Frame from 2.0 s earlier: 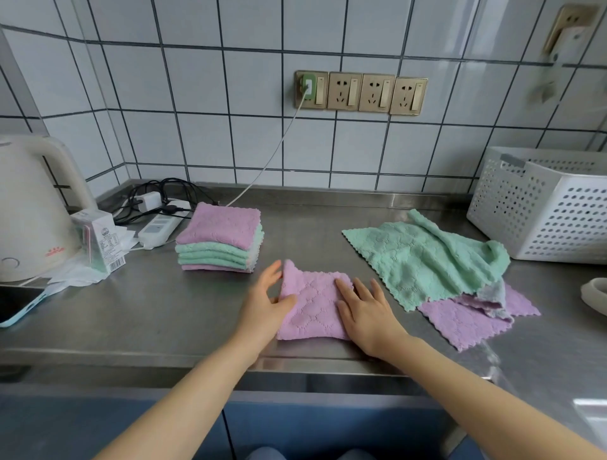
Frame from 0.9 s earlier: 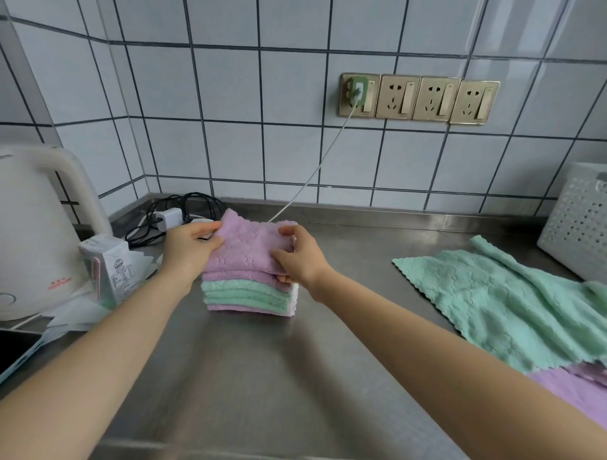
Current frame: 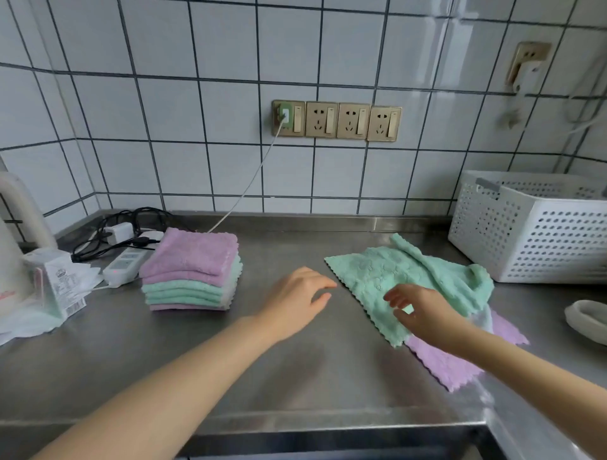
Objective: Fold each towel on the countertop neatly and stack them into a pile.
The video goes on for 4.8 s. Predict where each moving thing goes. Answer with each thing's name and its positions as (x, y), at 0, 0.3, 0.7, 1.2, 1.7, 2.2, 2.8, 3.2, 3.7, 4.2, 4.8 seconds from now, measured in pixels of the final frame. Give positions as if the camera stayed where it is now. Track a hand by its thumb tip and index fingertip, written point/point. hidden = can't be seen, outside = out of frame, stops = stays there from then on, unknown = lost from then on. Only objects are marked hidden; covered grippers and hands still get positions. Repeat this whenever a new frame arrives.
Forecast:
green and pink two-sided towel: (403, 280) (404, 283) (409, 275) (368, 239) (336, 300) (319, 359) (317, 346) (317, 347) (318, 386) (313, 353) (310, 349)
left hand: (326, 291)/(334, 283) (408, 342)/(399, 316) (389, 291)/(390, 301) (306, 209)/(316, 216) (225, 176)/(231, 181) (247, 276)/(238, 283) (312, 438)/(318, 367) (242, 399)/(268, 383) (209, 420)/(212, 419) (237, 327)/(220, 342) (229, 325)/(226, 316)
right hand: (396, 311)/(385, 301) (442, 326)/(427, 312) (419, 323)/(426, 313) (459, 246)/(443, 232) (444, 205)/(439, 222) (391, 284)/(401, 297) (359, 409)/(348, 375) (410, 407)/(382, 395) (446, 413)/(454, 430) (383, 323)/(395, 333) (394, 310)/(398, 312)

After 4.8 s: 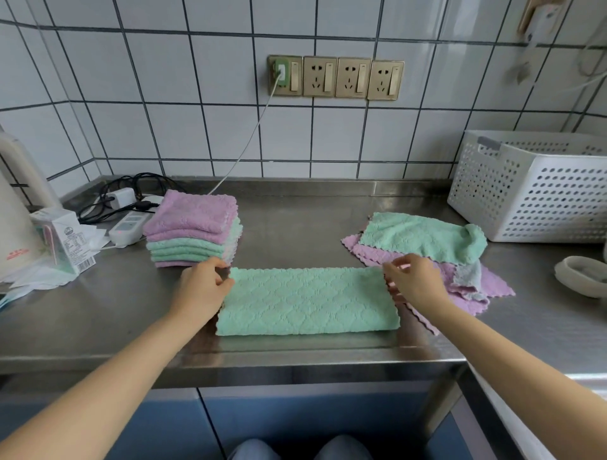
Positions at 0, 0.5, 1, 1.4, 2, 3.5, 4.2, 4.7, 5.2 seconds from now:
green and pink two-sided towel: (307, 302) (306, 302) (301, 307) (323, 330) (297, 343) (291, 304) (235, 210) (195, 206) (191, 208)
left hand: (230, 278)/(227, 270) (280, 354)/(285, 316) (326, 360)/(327, 316) (286, 360)/(319, 326) (250, 362)/(276, 344) (265, 309)/(257, 279) (203, 212)/(184, 181) (167, 212)/(163, 199) (160, 211)/(170, 204)
right hand: (387, 265)/(391, 267) (371, 338)/(345, 325) (385, 334)/(367, 330) (389, 327)/(365, 319) (343, 360)/(325, 346) (328, 310)/(335, 297) (270, 223)/(276, 233) (221, 214)/(220, 217) (220, 210)/(221, 200)

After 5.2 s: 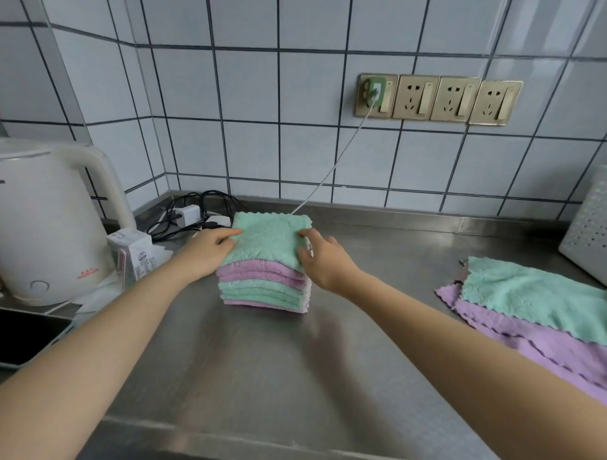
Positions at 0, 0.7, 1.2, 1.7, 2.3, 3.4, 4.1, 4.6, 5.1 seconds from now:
green and pink two-sided towel: (539, 297) (539, 297) (538, 295) (554, 278) (447, 287) (392, 356) (393, 349) (423, 406) (399, 368)
left hand: (233, 239)/(242, 231) (437, 310)/(446, 298) (574, 336)/(565, 305) (511, 271)/(530, 260) (414, 172)/(400, 162) (419, 459)/(415, 388) (368, 450)/(362, 403) (321, 414)/(321, 404) (323, 325)/(320, 338)
right hand: (302, 245)/(301, 232) (572, 352)/(555, 331) outside outside outside outside/(466, 419) (560, 417)/(543, 406) outside (519, 357)/(523, 366)

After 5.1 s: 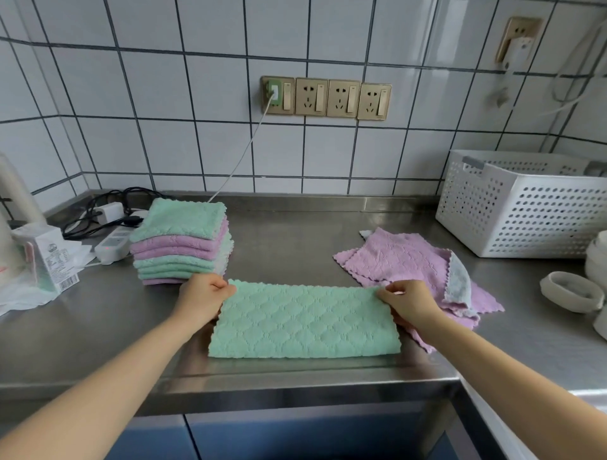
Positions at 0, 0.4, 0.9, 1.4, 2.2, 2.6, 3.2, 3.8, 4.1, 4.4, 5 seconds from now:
green and pink two-sided towel: (304, 321) (304, 317) (304, 322) (300, 328) (251, 378) (243, 339) (246, 327) (251, 324) (249, 311) (199, 209) (177, 208)
left hand: (232, 290)/(227, 300) (231, 283)/(222, 283) (304, 381)/(307, 333) (317, 380)/(311, 329) (192, 417)/(231, 371) (204, 336)/(213, 342) (215, 312)/(201, 327) (225, 303)/(205, 294) (236, 290)/(233, 275) (181, 184)/(182, 176) (151, 206)/(142, 186)
right hand: (378, 293)/(381, 299) (381, 283)/(386, 288) (372, 360)/(351, 341) (381, 351)/(372, 347) (309, 386)/(286, 357) (284, 329)/(279, 328) (292, 295)/(296, 306) (293, 299)/(300, 301) (288, 294)/(294, 310) (236, 203)/(234, 212) (203, 204)/(217, 204)

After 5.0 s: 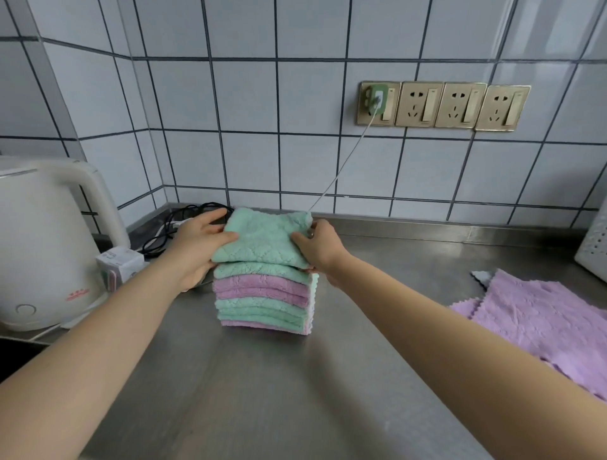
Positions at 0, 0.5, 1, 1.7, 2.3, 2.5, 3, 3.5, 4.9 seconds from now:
green and pink two-sided towel: (266, 238) (268, 241) (274, 247) stops
purple and grey two-sided towel: (545, 322) (545, 322) (545, 322) (542, 318) (555, 295) (498, 303) (391, 406) (385, 384) (392, 385)
left hand: (237, 233)/(227, 208) (233, 238)/(234, 227) (414, 325)/(423, 311) outside (485, 282)/(494, 289) (490, 241)/(478, 244) (337, 302)/(326, 309) outside/(421, 405) (316, 362)/(300, 376)
right hand: (293, 233)/(305, 232) (314, 247)/(317, 234) (541, 370)/(521, 359) outside outside outside (536, 334)/(547, 342) outside/(478, 446) (539, 378)/(569, 417)

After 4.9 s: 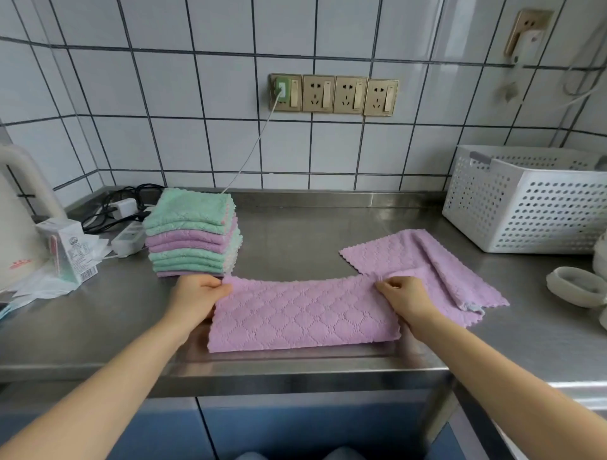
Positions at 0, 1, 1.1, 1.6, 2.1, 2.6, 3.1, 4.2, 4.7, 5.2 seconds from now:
purple and grey two-sided towel: (303, 314) (304, 311) (304, 312) (304, 316) (308, 318) (301, 342) (280, 348) (280, 312) (281, 312) (288, 300)
left hand: (230, 291)/(219, 302) (316, 356)/(321, 322) (317, 367)/(318, 333) (249, 382)/(246, 332) (340, 382)/(345, 332) (258, 359)/(288, 338) (229, 371)/(257, 351) (255, 307)/(248, 292) (253, 318)/(253, 292) (273, 297)/(258, 264)
right hand: (379, 282)/(387, 300) (343, 344)/(327, 323) (344, 356)/(327, 332) (383, 353)/(371, 337) (360, 365)/(351, 361) (399, 373)/(356, 328) (335, 356)/(319, 359) (332, 291)/(331, 284) (314, 315)/(314, 285) (326, 316)/(315, 283)

